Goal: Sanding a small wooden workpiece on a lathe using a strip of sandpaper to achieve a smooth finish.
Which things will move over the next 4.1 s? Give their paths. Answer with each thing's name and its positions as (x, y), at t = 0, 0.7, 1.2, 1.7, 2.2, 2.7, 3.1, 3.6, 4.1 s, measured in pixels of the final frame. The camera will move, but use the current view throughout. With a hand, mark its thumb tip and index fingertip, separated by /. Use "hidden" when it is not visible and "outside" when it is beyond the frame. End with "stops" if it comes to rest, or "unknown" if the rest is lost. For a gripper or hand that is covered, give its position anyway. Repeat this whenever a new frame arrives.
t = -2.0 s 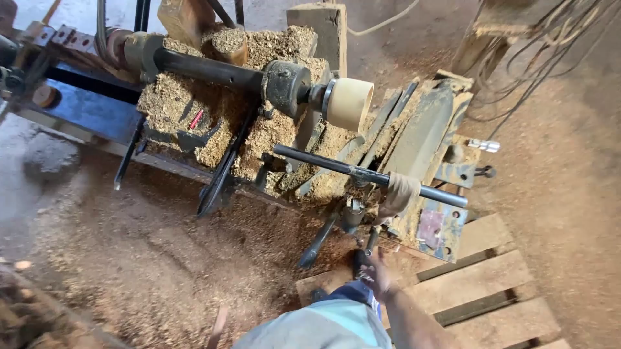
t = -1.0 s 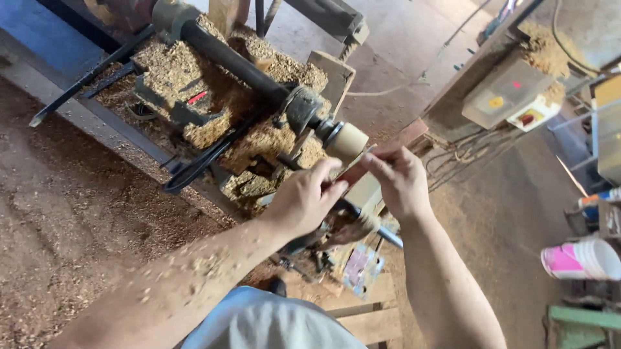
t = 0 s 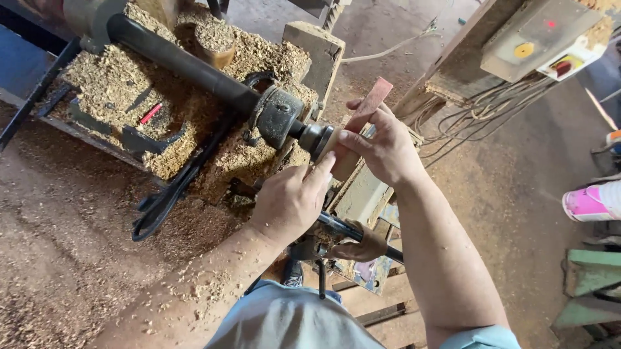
red sandpaper strip: (357, 121) (366, 129) (376, 134) (344, 113) (350, 125) (365, 129) (370, 135) (370, 136) (351, 133)
left hand: (328, 180)/(337, 153) (337, 181)/(345, 160) (343, 187)/(351, 167) (324, 175)/(325, 162) (337, 182)/(333, 155) (339, 185)/(345, 166) (340, 188)/(350, 165) (338, 185)/(353, 162) (327, 181)/(335, 162)
right hand: (340, 136)/(348, 137) (347, 142)/(355, 142) (357, 148)/(365, 150) (331, 132)/(342, 124) (339, 138)/(348, 136) (346, 146)/(359, 140) (352, 149)/(360, 142) (350, 150)/(362, 144) (336, 145)/(348, 141)

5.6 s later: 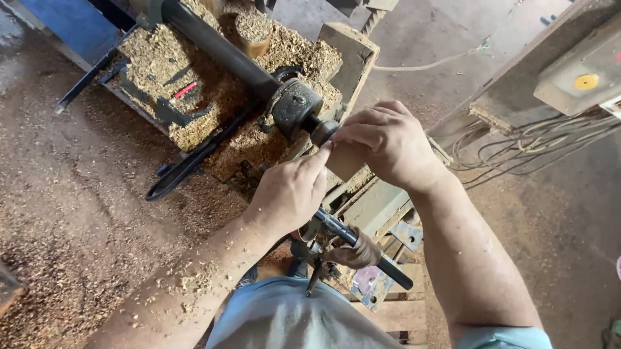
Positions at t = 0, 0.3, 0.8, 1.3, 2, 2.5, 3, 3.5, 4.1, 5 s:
red sandpaper strip: (335, 144) (339, 145) (333, 145) (343, 153) (336, 147) (358, 157) (362, 167) (381, 155) (364, 157) (360, 155)
left hand: (320, 169)/(330, 147) (328, 166)/(337, 144) (324, 167)/(333, 151) (328, 176)/(337, 158) (329, 172)/(336, 151) (342, 176)/(349, 164) (345, 182)/(356, 170) (363, 167)/(362, 186) (346, 179)/(360, 160) (345, 178)/(354, 162)
right hand: (342, 137)/(335, 136) (343, 153)/(341, 139) (336, 164)/(335, 133) (349, 193)/(350, 144) (344, 185)/(340, 137) (364, 191)/(364, 148) (369, 186)/(370, 160) (390, 147)/(380, 149) (365, 137)/(373, 143) (365, 139)/(374, 139)

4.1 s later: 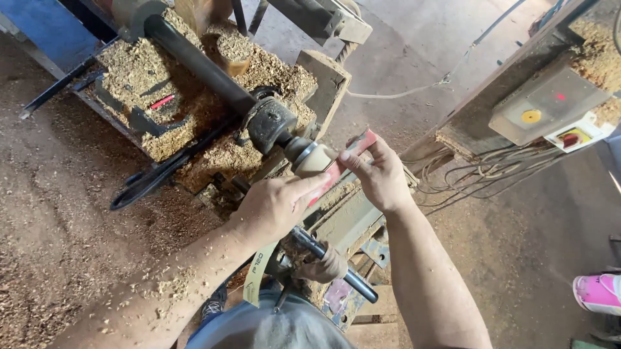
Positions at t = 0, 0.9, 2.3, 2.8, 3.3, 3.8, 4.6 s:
red sandpaper strip: (333, 173) (329, 170) (325, 173) (300, 165) (307, 156) (335, 174) (339, 182)
left hand: (315, 192)/(329, 175) (314, 191)/(323, 176) (311, 197)/(324, 182) (289, 175)/(297, 150) (294, 176)/(302, 167) (321, 206)/(333, 189) (310, 210)/(328, 201)
right hand: (334, 154)/(342, 159) (334, 156)/(342, 157) (332, 155)/(340, 155) (314, 139)/(322, 144) (316, 139)/(325, 143) (351, 151)/(355, 154) (346, 166)/(351, 165)

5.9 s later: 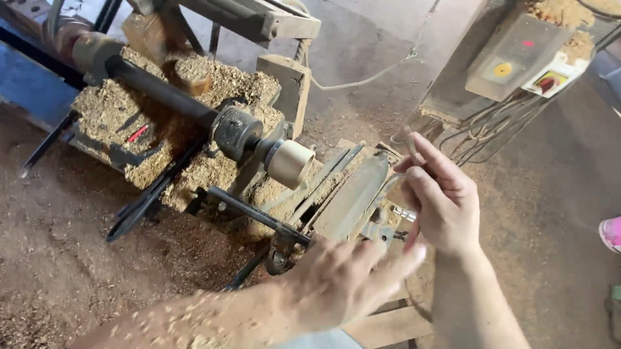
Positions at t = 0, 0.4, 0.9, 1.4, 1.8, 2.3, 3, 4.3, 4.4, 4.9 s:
red sandpaper strip: (415, 228) (303, 180) (301, 179) (298, 180) (307, 175) (303, 178) (355, 232) (307, 181) (305, 182) (338, 232)
left hand: (404, 279)/(420, 247) (327, 321)/(358, 291) (329, 316)/(358, 304) (340, 312)/(367, 305) (353, 303)/(376, 302) (317, 313)/(340, 307) (299, 321)/(321, 316) (278, 325)/(305, 317) (277, 320)/(299, 314) (267, 329)/(291, 319)
right hand: (412, 171)/(416, 136) (311, 194)/(301, 174) (314, 197)/(298, 179) (320, 199)/(295, 179) (332, 191)/(308, 183) (334, 193)/(303, 181) (315, 205)/(292, 187) (319, 189)/(309, 180) (312, 196)/(305, 181) (299, 198)/(294, 200)

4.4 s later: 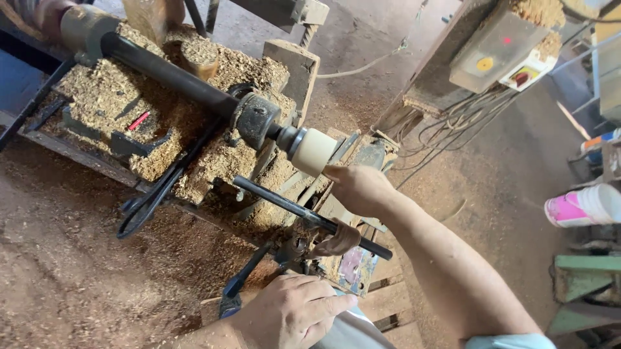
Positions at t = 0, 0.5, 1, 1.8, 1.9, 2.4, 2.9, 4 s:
red sandpaper strip: (328, 172) (363, 218) (343, 192) (339, 159) (336, 158) (338, 157) (336, 153) (305, 142)
left hand: (331, 305)/(357, 296) (322, 313)/(347, 302) (314, 293)/(326, 262) (328, 189)/(315, 196) (333, 185)/(319, 193) (330, 182)/(319, 185) (322, 172)/(324, 161) (293, 165)/(301, 143)
right hand: (338, 185)/(326, 170) (323, 187)/(316, 189) (355, 209)/(347, 197) (344, 153)/(351, 145) (341, 148)/(348, 139) (340, 146)/(341, 136) (345, 143)/(348, 138) (303, 131)/(322, 126)

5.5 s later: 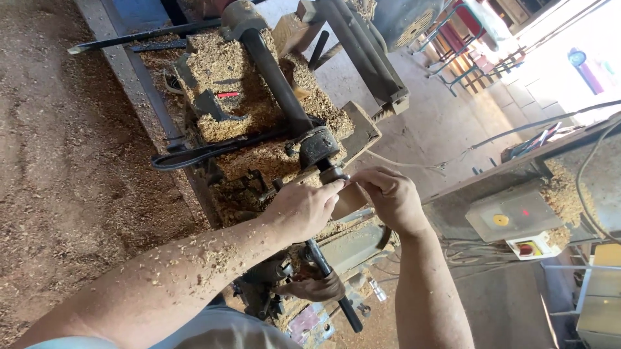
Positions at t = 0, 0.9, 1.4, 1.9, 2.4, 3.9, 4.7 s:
red sandpaper strip: (349, 182) (360, 233) (220, 261) (226, 200) (248, 199) hidden hidden
left hand: (330, 196)/(340, 185) (335, 238)/(354, 225) (194, 272)/(201, 274) (219, 210)/(209, 226) (244, 215)/(247, 198) (83, 290)/(115, 273) (111, 291)/(136, 280)
right hand: (359, 181)/(349, 178) (369, 251)/(371, 231) (217, 292)/(232, 260) (243, 302)/(261, 280) (321, 293)/(352, 272) (315, 276)/(328, 296) (322, 270)/(352, 247)

